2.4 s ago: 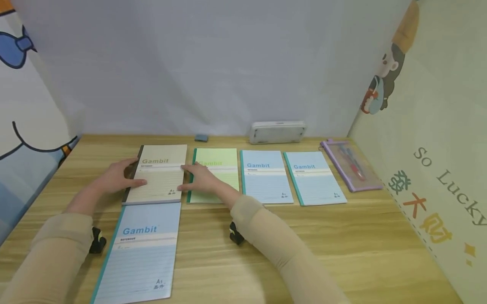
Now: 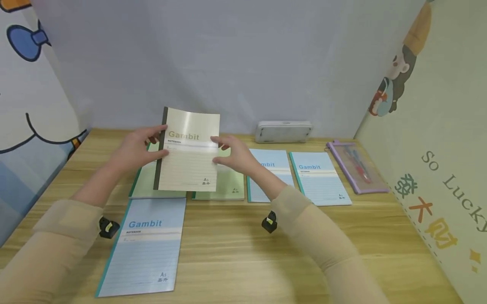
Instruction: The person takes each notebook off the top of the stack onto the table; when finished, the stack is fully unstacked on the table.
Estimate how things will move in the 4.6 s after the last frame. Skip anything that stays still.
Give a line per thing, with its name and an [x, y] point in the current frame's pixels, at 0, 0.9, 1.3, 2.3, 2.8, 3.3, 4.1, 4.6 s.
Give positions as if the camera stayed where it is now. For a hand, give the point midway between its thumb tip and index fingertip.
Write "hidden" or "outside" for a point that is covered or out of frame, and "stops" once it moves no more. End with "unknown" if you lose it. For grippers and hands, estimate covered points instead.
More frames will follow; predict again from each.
beige Gambit notebook with dark spine: [188, 149] [211, 191] [215, 218] [217, 245] stops
left hand: [169, 140] [188, 180] [192, 202] [198, 227] [196, 214] [179, 179] [149, 152] [151, 158]
right hand: [211, 149] [231, 183] [235, 206] [238, 230] [236, 224] [231, 188] [207, 156] [190, 158]

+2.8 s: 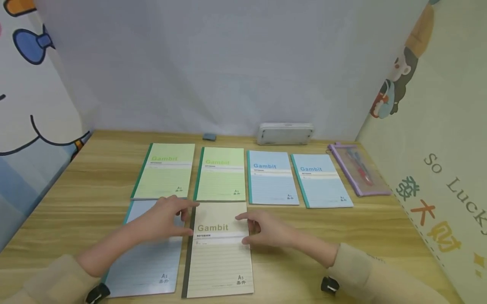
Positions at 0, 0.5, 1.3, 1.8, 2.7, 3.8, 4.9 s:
green Gambit notebook: [165, 171] [165, 171] [165, 171] [165, 171] [167, 172] [170, 163] [201, 147]
left hand: [197, 216] [181, 180] [151, 153] [153, 159] [154, 165] [153, 155] [180, 141]
right hand: [237, 226] [232, 190] [208, 158] [191, 159] [187, 173] [190, 166] [221, 144]

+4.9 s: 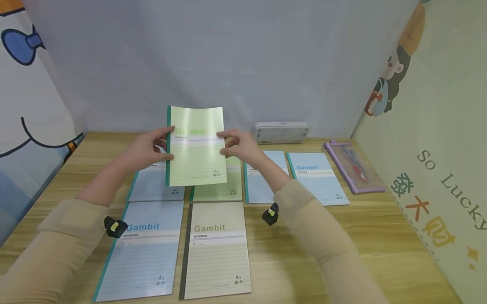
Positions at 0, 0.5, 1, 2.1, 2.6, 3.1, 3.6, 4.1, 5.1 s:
green Gambit notebook: [196, 146] [217, 146] [243, 160] [281, 224] [285, 244] [283, 248] stops
left hand: [175, 142] [193, 142] [218, 153] [254, 207] [257, 225] [256, 227] [253, 216] [230, 194] [163, 149]
right hand: [217, 143] [237, 142] [259, 150] [290, 203] [292, 220] [290, 223] [286, 207] [273, 189] [222, 155]

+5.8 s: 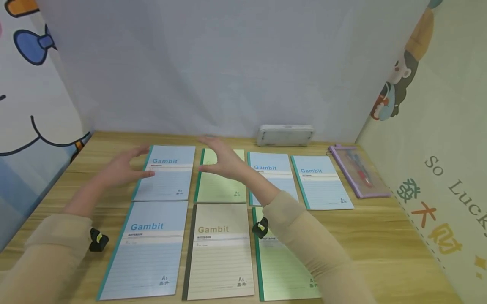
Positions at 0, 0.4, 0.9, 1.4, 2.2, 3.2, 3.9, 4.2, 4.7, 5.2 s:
light blue Gambit notebook: [166, 172] [166, 172] [166, 173] [165, 172] [165, 165] [190, 145] [217, 140] [232, 143] [261, 152] [291, 164]
left hand: [155, 158] [151, 164] [154, 168] [155, 169] [151, 157] [169, 138] [193, 134] [207, 135] [232, 144] [259, 160]
right hand: [197, 153] [189, 164] [184, 175] [186, 179] [187, 170] [213, 144] [237, 139] [250, 140] [279, 144] [306, 150]

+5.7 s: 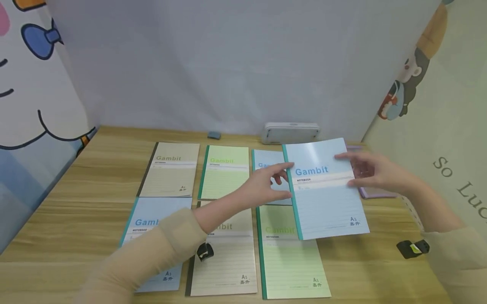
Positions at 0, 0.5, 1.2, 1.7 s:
light blue Gambit notebook: [324, 187] [340, 218] [353, 244] [355, 253]
left hand: [287, 177] [300, 203] [306, 222] [303, 229]
right hand: [333, 170] [347, 195] [359, 219] [358, 227]

